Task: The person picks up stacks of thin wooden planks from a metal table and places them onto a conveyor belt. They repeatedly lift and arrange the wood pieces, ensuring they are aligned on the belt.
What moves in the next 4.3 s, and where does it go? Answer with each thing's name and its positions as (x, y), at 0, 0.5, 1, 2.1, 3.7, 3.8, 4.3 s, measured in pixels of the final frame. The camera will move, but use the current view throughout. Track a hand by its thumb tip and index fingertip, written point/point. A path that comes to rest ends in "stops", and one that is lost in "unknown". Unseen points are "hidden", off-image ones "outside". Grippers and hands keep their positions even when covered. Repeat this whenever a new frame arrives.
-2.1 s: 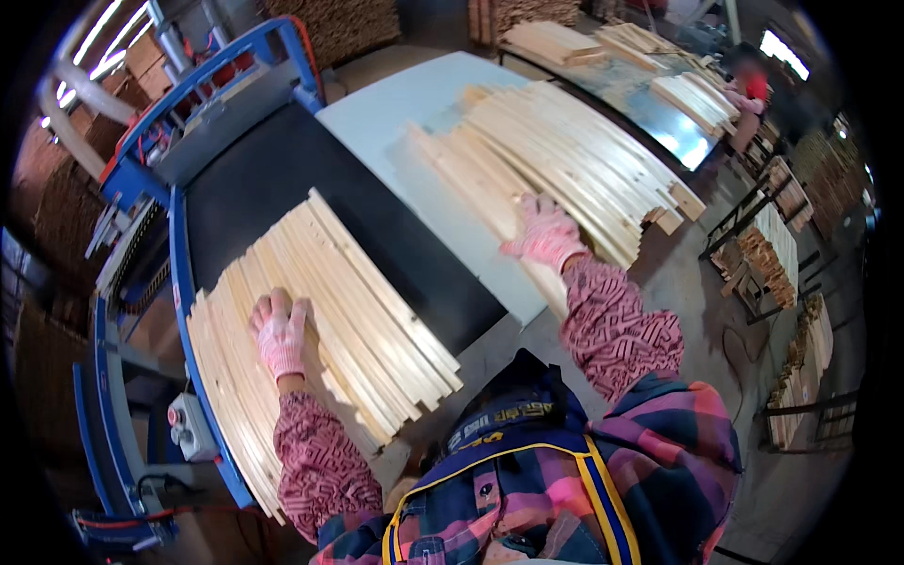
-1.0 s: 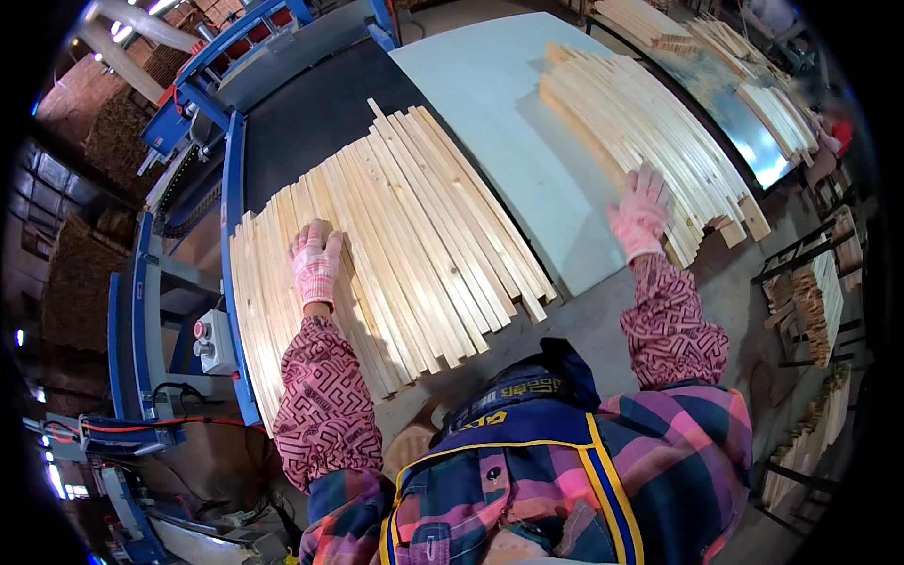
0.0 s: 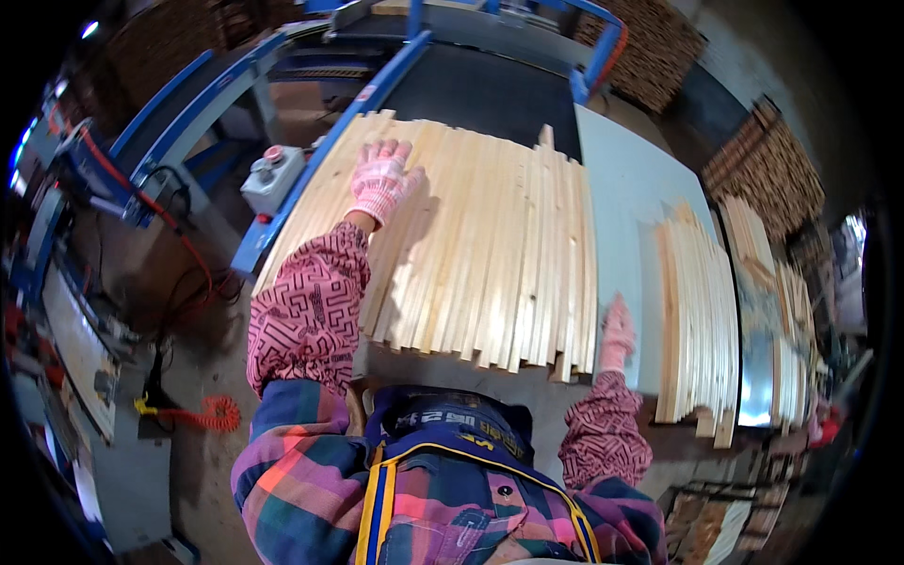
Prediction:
wide batch of pale wooden planks: (438, 243) (512, 93) stops
stack of uneven wooden planks: (696, 318) (696, 318) (696, 318) (672, 320) (635, 278) (640, 281) (629, 283)
left hand: (417, 172)/(403, 149) (298, 156)/(268, 139) (402, 178)/(397, 141) (643, 322)/(645, 297) (630, 310)/(610, 267) (633, 312)/(615, 268) (629, 312)/(606, 270)
right hand: (615, 305)/(617, 297) (619, 327)/(629, 320) (606, 330)/(616, 321) (727, 334)/(726, 349) (691, 279)/(692, 294) stops

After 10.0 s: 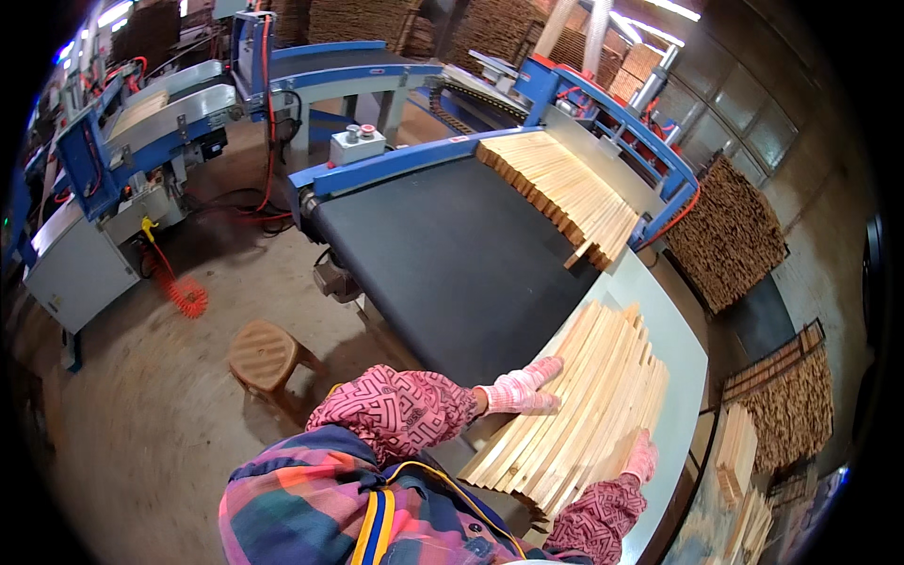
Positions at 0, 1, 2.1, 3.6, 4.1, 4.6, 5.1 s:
stack of uneven wooden planks: (582, 407) (584, 399) (579, 413) (586, 437) (466, 284) (558, 336) (558, 336)
left hand: (556, 405)/(557, 362) (560, 401)/(564, 358) (489, 500)/(534, 437) (482, 502)/(527, 459) (365, 298)/(381, 261) (504, 551)/(544, 544) outside

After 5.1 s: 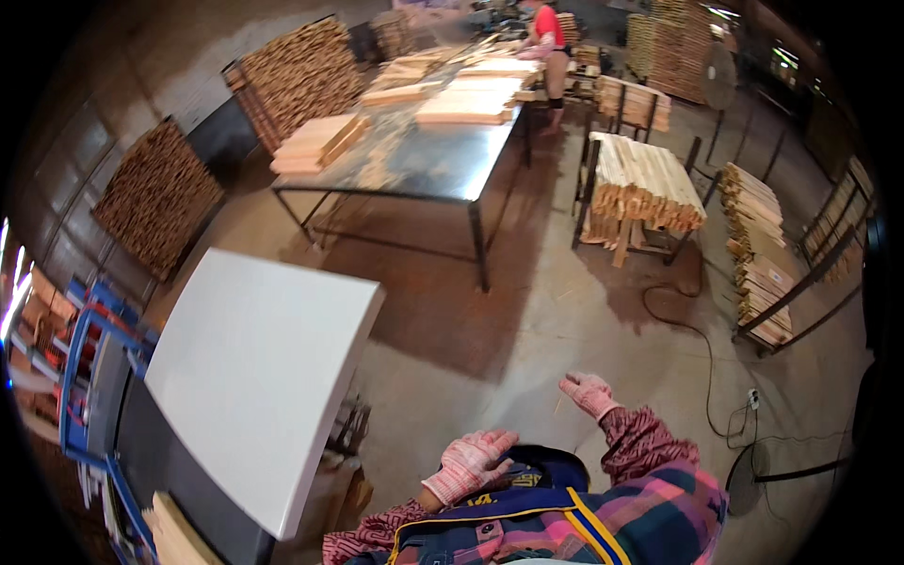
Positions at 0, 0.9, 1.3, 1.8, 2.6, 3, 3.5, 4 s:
broad stack of thin wooden planks: (466, 102) (466, 102) (466, 102) (466, 102) (465, 106) (464, 112) (475, 126) (482, 155)
left hand: (507, 466)/(511, 439) (567, 195)/(570, 188) (537, 167)/(534, 169) (502, 124)/(494, 126) (445, 126)/(438, 137) (429, 130)/(425, 137) (444, 132)/(449, 145) (455, 174)/(461, 176)
right hand: (556, 389)/(564, 380) (581, 271)/(581, 275) (568, 181)/(569, 187) (534, 97)/(539, 98) (521, 98)/(530, 106) (492, 93)/(492, 94) (515, 99)/(511, 113) (527, 106)/(517, 123)

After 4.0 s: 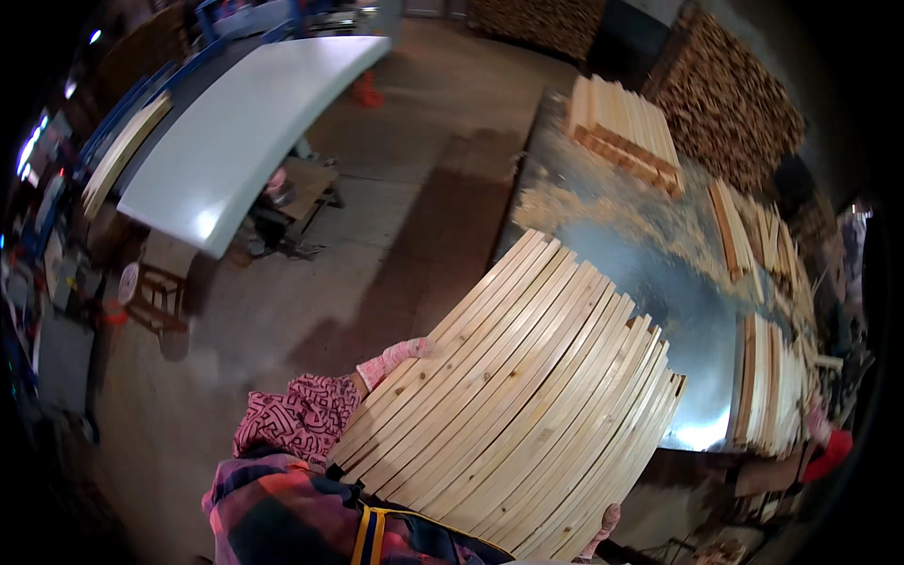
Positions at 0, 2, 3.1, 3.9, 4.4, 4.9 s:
broad stack of thin wooden planks: (516, 403) (394, 295) (292, 244) outside stops
narrow stack of thin wooden planks: hidden (601, 434) (666, 471) (679, 472) (720, 488) (727, 530)
left hand: (434, 348)/(455, 360) (441, 462)/(370, 410) (308, 392)/(252, 279) (46, 273)/(35, 244) (69, 274)/(51, 241) (531, 515)/(470, 385)
right hand: (628, 504)/(612, 472) (647, 358)/(674, 320) (527, 421)/(567, 335) (509, 474)/(576, 389) (526, 481)/(583, 396) (734, 361)/(727, 327)

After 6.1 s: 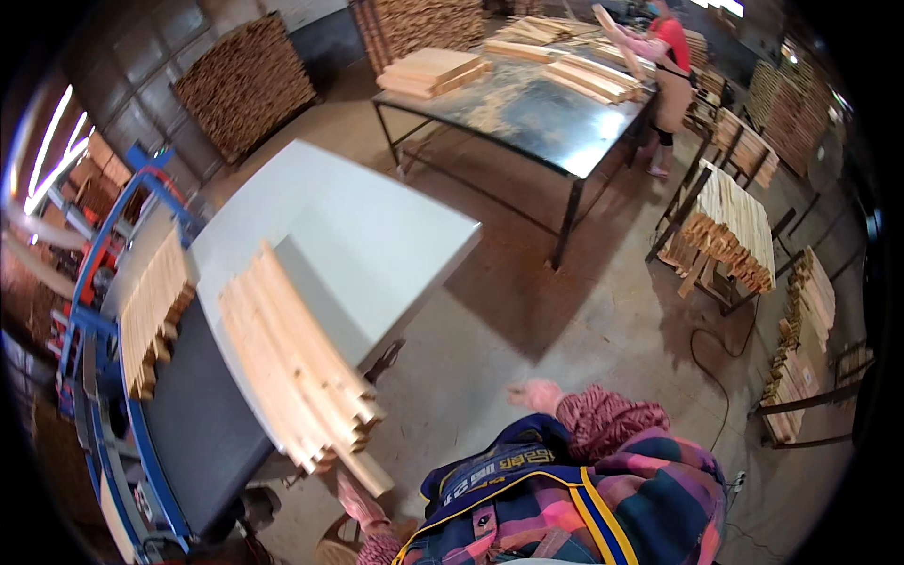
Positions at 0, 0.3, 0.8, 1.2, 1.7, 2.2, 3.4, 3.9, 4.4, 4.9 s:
handful of wooden planks: hidden hidden (602, 64) (602, 64) (602, 64) (599, 59) (602, 117) (675, 102) (760, 197) (774, 225)
left hand: (355, 482)/(348, 477) (492, 419)/(494, 412) (575, 302)/(573, 300) (545, 223)/(546, 228) (585, 151)/(586, 158) (615, 129)/(611, 135) (603, 98)/(611, 100) (669, 95)/(676, 87) (718, 179)/(721, 170) (711, 179)/(715, 173)
right hand: (508, 401)/(509, 390) (595, 383)/(595, 379) (632, 314)/(631, 319) (649, 241)/(650, 249) (628, 127)/(628, 128) (616, 78)/(614, 66) (612, 129)/(612, 118) (703, 142)/(694, 149) (757, 209)/(768, 219) (770, 236)/(782, 243)

